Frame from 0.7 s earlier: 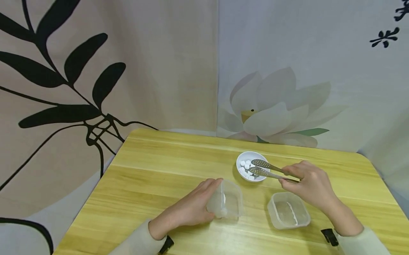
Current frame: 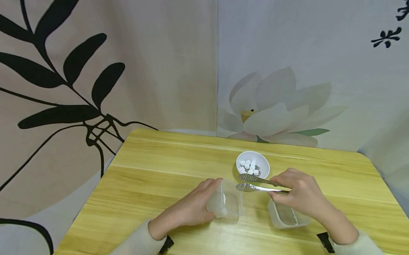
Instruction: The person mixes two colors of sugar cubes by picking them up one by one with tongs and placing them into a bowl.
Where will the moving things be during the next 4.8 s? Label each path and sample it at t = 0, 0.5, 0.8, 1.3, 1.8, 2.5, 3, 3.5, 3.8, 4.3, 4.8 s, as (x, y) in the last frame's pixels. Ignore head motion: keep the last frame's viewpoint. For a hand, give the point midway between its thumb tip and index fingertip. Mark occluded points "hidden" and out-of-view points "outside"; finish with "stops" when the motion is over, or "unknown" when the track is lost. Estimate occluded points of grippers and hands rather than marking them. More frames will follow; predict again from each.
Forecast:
metal tongs: (263, 186) (251, 197) (248, 202) (246, 204) (250, 193) (272, 166) (277, 167) (283, 167) (292, 168) (301, 171) (298, 179)
clear plastic container: (226, 200) (225, 201) (225, 200) (225, 200) (225, 200) (225, 199) (223, 198) (220, 199) stops
left hand: (214, 196) (214, 196) (214, 195) (214, 195) (213, 195) (213, 195) (208, 194) (206, 198) stops
right hand: (266, 188) (253, 198) (248, 203) (246, 205) (253, 193) (272, 170) (278, 171) (283, 171) (292, 172) (300, 175) (299, 182)

